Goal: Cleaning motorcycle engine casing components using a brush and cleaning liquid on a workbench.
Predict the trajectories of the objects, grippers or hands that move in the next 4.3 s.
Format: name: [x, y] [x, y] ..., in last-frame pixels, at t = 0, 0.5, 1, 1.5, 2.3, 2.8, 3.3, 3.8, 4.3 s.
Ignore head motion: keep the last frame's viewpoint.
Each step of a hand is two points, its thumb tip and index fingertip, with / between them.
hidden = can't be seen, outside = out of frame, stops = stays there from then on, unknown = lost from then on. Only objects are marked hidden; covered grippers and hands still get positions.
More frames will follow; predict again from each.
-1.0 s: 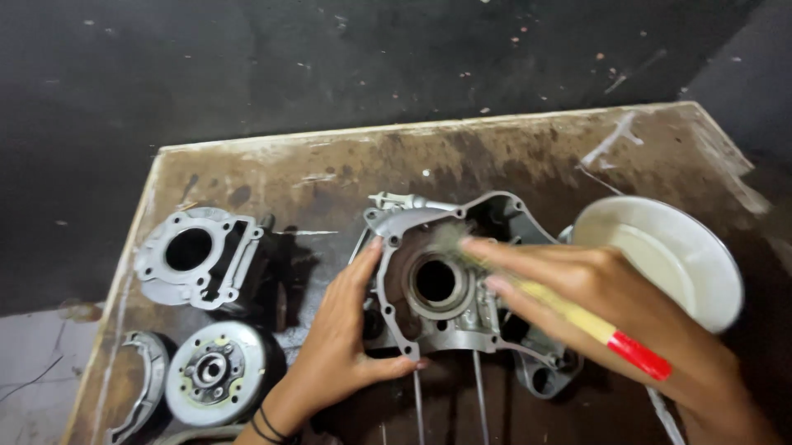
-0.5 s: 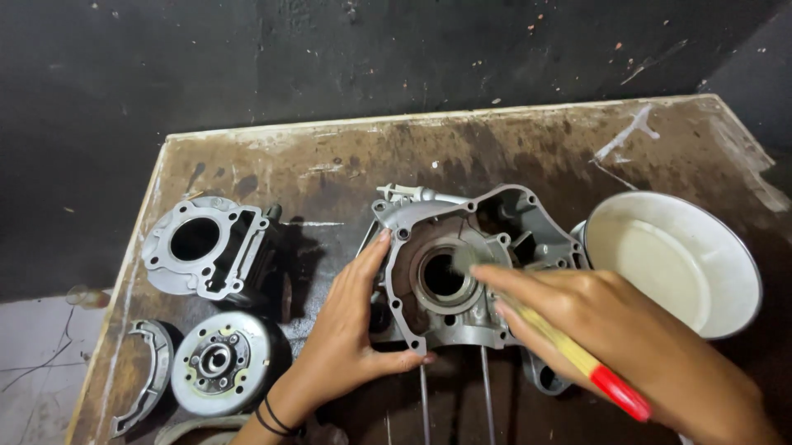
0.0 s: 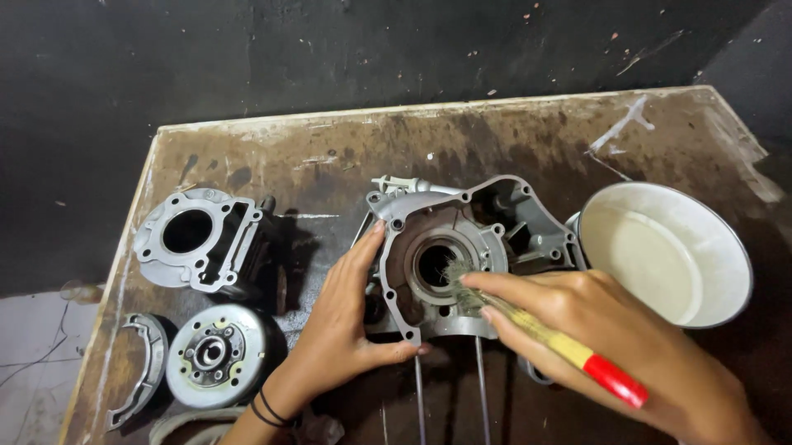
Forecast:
yellow paintbrush with red-tipped handle: [542, 334] [520, 325] [568, 319] [528, 336] [509, 333] [503, 336] [516, 280] [515, 274] [591, 305]
right hand: [498, 310]/[469, 273] [470, 336]/[439, 301] [506, 326]/[474, 297] [476, 345]/[445, 310] [464, 334]/[437, 295] [452, 330]/[428, 291] [454, 296]/[426, 270] [448, 284]/[425, 264] [506, 296]/[488, 265]

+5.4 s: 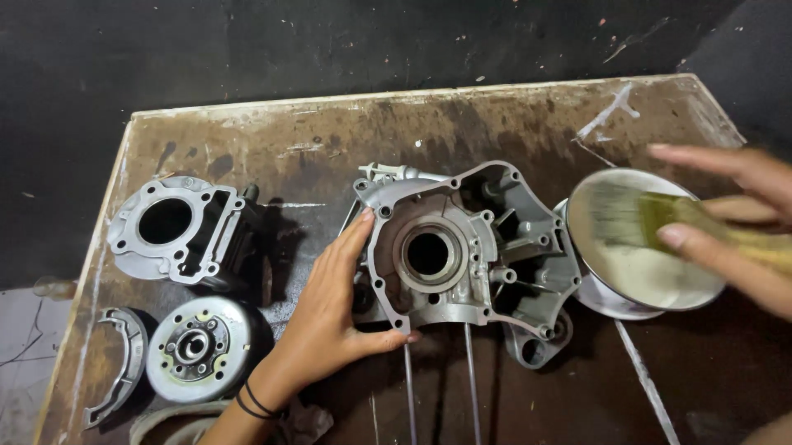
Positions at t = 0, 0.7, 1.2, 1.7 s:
yellow paintbrush with red-tipped handle: [712, 232] [650, 210] [717, 215] [666, 254]
right hand: [664, 232]/[653, 167] [613, 221]/[619, 213] [672, 204]/[667, 166] [587, 245]/[574, 219]

